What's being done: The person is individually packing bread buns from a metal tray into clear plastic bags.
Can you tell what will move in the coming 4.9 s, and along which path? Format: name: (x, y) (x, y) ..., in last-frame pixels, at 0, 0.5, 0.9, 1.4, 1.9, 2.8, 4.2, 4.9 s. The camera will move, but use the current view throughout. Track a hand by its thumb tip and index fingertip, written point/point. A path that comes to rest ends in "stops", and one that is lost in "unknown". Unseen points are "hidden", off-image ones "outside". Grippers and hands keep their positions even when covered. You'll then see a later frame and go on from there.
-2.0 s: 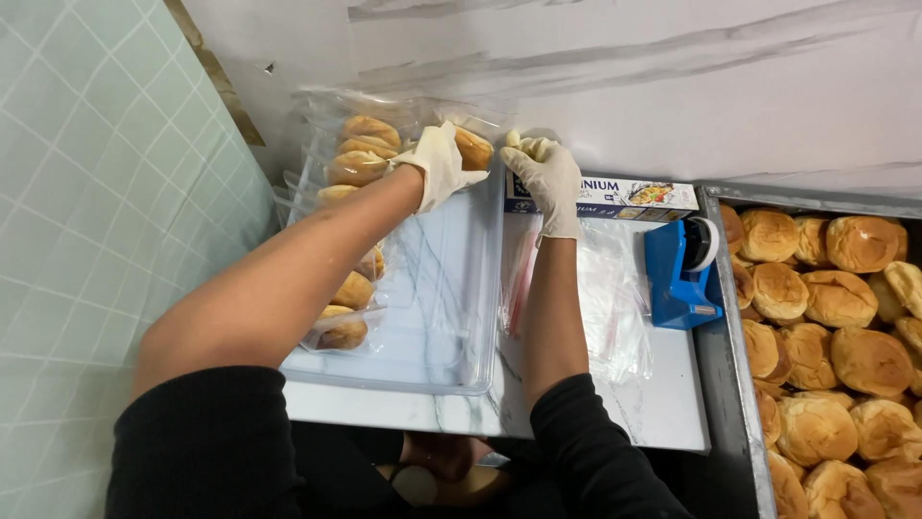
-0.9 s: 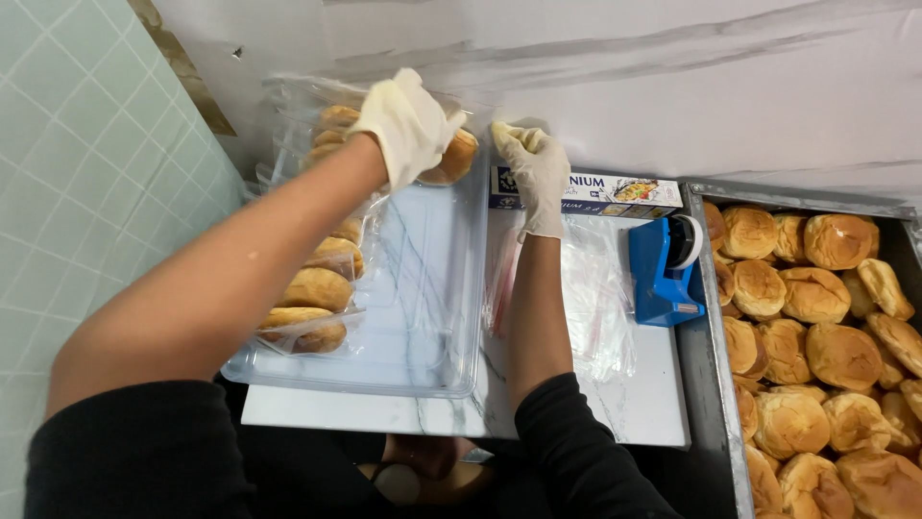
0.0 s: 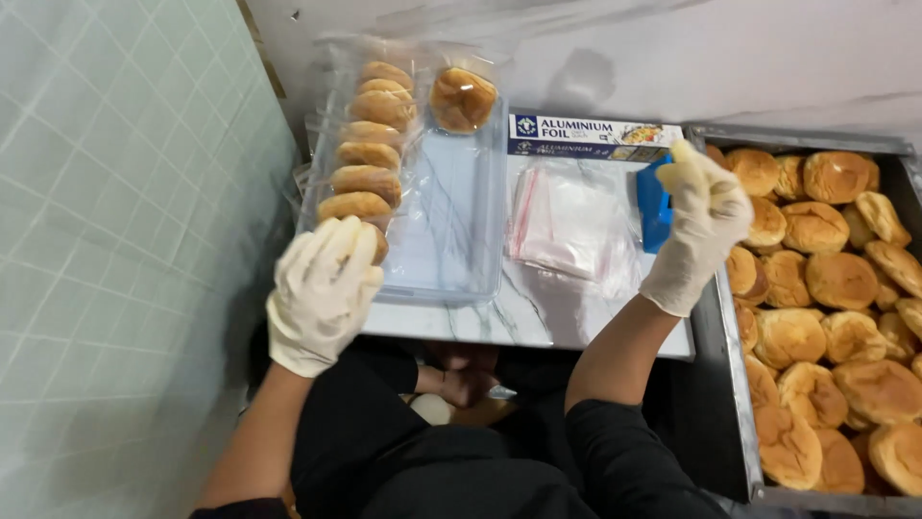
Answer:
clear plastic bag: hidden hidden hidden (559, 223) (567, 221) (575, 224) (582, 234) (584, 240)
left hand: (376, 261)/(372, 228) (546, 337)/(556, 295) (541, 275)/(542, 240) (548, 278)/(547, 243) (570, 246)/(548, 203) (573, 223)/(538, 182) (537, 229)/(545, 206) (533, 218)/(544, 209)
right hand: (682, 156)/(685, 154) (580, 241)/(589, 213) (565, 239)/(577, 209) (569, 239)/(577, 227) (590, 229)/(598, 221) (588, 234)/(598, 224) (628, 234)/(660, 212) (708, 272)/(636, 224)

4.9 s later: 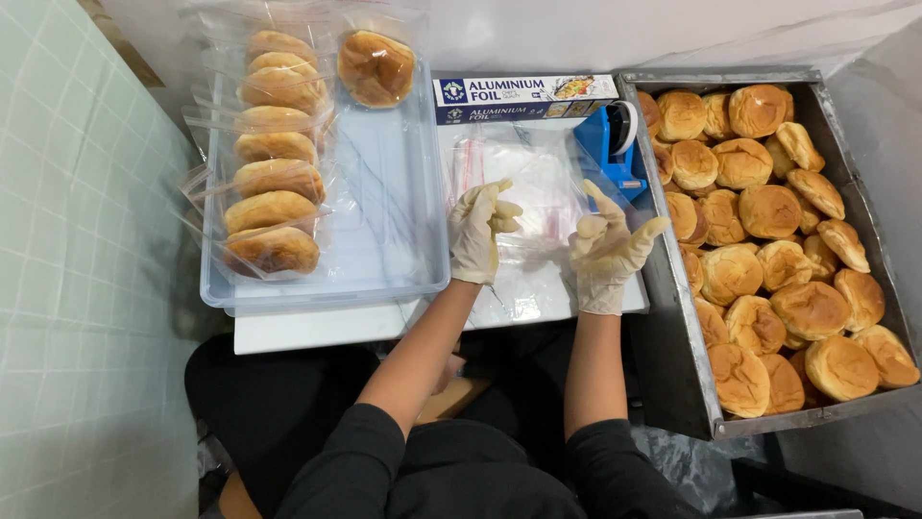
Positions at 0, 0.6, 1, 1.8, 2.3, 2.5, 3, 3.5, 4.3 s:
clear plastic bag: (545, 209) (551, 214) (535, 214) (521, 218) (514, 225) stops
left hand: (489, 191)/(499, 180) (506, 192)/(508, 173) (493, 188)/(487, 168) (494, 191)/(483, 169) (495, 192)/(484, 172) (494, 190)/(485, 172) (504, 200)/(487, 176) (501, 195)/(492, 183) (497, 192)/(494, 182)
right hand: (670, 229)/(595, 186) (662, 226)/(581, 197) (572, 185)/(542, 170) (541, 182)/(542, 188) (526, 195)/(526, 194) (523, 195)/(529, 191) (527, 196)/(527, 194) (521, 195)/(525, 188) (524, 201)/(524, 183)

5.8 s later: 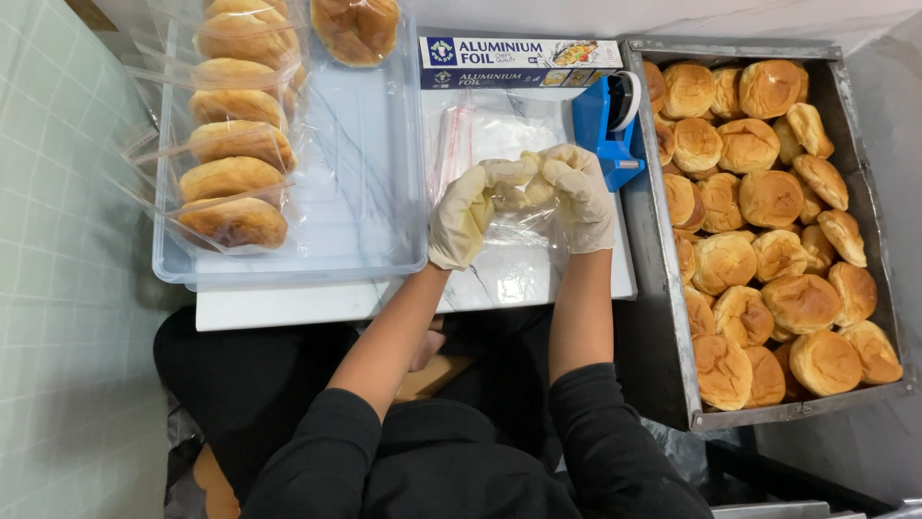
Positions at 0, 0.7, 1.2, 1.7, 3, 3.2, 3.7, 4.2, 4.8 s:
clear plastic bag: (521, 213) (539, 218) (536, 217) (542, 193) (552, 222) (551, 223) (564, 209) (536, 211) (556, 229)
left hand: (495, 164)/(501, 154) (490, 165)/(497, 159) (487, 169)/(496, 163) (486, 170)/(495, 168) (478, 162)/(482, 187) (480, 161)/(483, 183) (512, 203)/(510, 145) (495, 202)/(479, 117) (482, 168)/(520, 161)
right hand: (549, 163)/(548, 165) (563, 163)/(541, 159) (590, 160)/(545, 151) (622, 151)/(547, 136) (601, 151)/(557, 165) (595, 154)/(559, 166) (615, 146)/(605, 155) (597, 154)/(582, 153) (606, 157)/(591, 164)

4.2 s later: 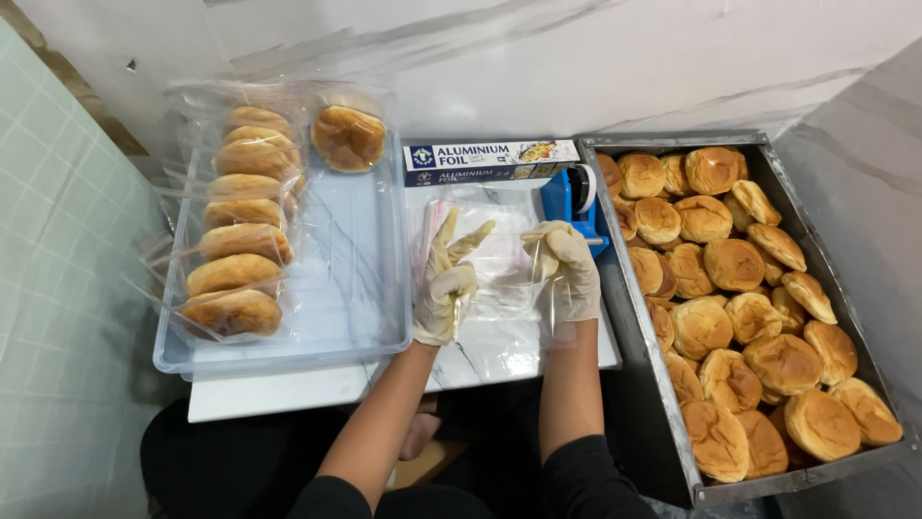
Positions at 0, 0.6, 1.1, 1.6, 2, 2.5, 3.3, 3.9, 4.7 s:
clear plastic bag: (510, 285) (530, 300) (529, 301) (514, 298) (497, 273) (503, 276) (508, 308) stops
left hand: (471, 280)/(453, 210) (458, 251)/(492, 243) (471, 256)/(492, 269) (462, 252)/(468, 268) (443, 243)/(469, 250) (441, 253)/(459, 261) (477, 272)/(476, 276) stops
right hand: (558, 233)/(545, 233) (566, 235)/(555, 242) (557, 235)/(534, 241) (543, 240)/(508, 236) (548, 213)/(502, 217) (522, 262)/(525, 214) (553, 257)/(508, 213) (525, 251)/(518, 220) (531, 257)/(531, 232)

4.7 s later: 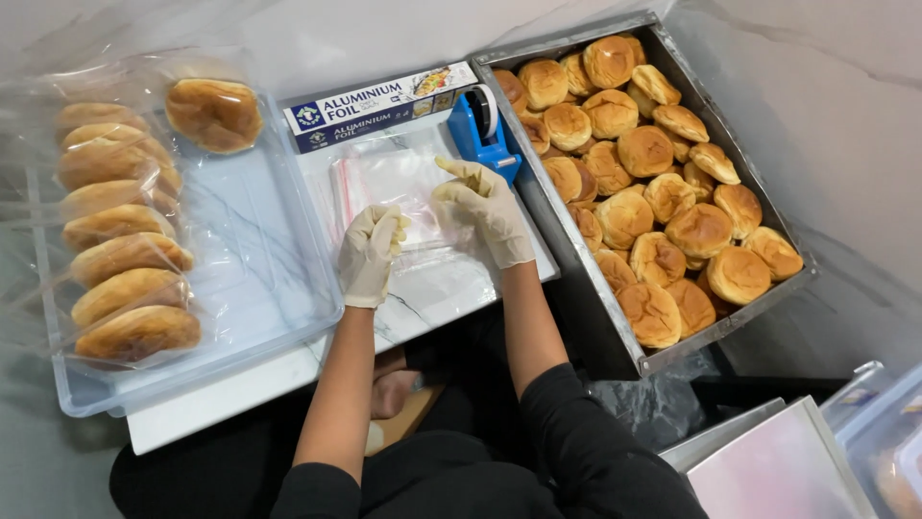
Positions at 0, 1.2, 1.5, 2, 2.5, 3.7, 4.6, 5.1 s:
clear plastic bag: (439, 242) (439, 261) (440, 261) (439, 263) (436, 264) (428, 235) (412, 233) (411, 231)
pale golden bread bun: (625, 218) (625, 229) (623, 228) (621, 226) (621, 220) (522, 149) (390, 137) (380, 183)
left hand: (393, 216)/(403, 221) (406, 223)/(405, 214) (405, 224)/(404, 215) (403, 227)/(404, 223) (394, 230)/(400, 232) (383, 226)/(391, 223) (378, 233)/(391, 236) (375, 226)/(387, 228)
right hand: (448, 188)/(442, 163) (617, 196)/(629, 198) (624, 192)/(632, 195) (629, 187)/(637, 192) (599, 198)/(621, 201) (542, 130)/(555, 134) (405, 124)/(401, 88) (390, 170)/(371, 138)

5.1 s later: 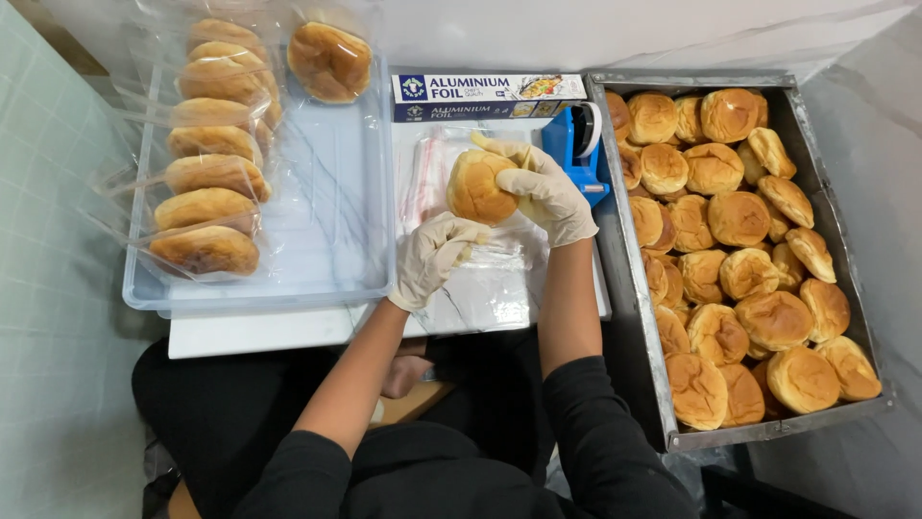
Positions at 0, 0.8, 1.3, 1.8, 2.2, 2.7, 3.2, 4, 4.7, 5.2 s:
clear plastic bag: (497, 242) (490, 236) (484, 234) (485, 222) (495, 198) (499, 169) (479, 197) (479, 195) (479, 199) (474, 201)
pale golden bread bun: (481, 186) (484, 205) (481, 205) (487, 201) (512, 166) (524, 137) (487, 169) (481, 168) (479, 178) (472, 178)
left hand: (464, 227)/(474, 232) (452, 214)/(460, 221) (449, 212)/(456, 217) (435, 203)/(436, 191) (418, 185)/(449, 173) (409, 218)/(430, 167) (441, 214)/(420, 151) (462, 228)/(403, 148) (466, 227)/(422, 150) (458, 223)/(423, 150)
right hand: (496, 177)/(486, 140) (504, 180)/(482, 162) (545, 208)/(473, 159) (494, 201)/(483, 158) (529, 162)/(521, 110) (550, 129)/(553, 96) (517, 149)/(509, 121) (512, 142)/(505, 130) (501, 155)/(496, 142) (493, 162)/(496, 153)

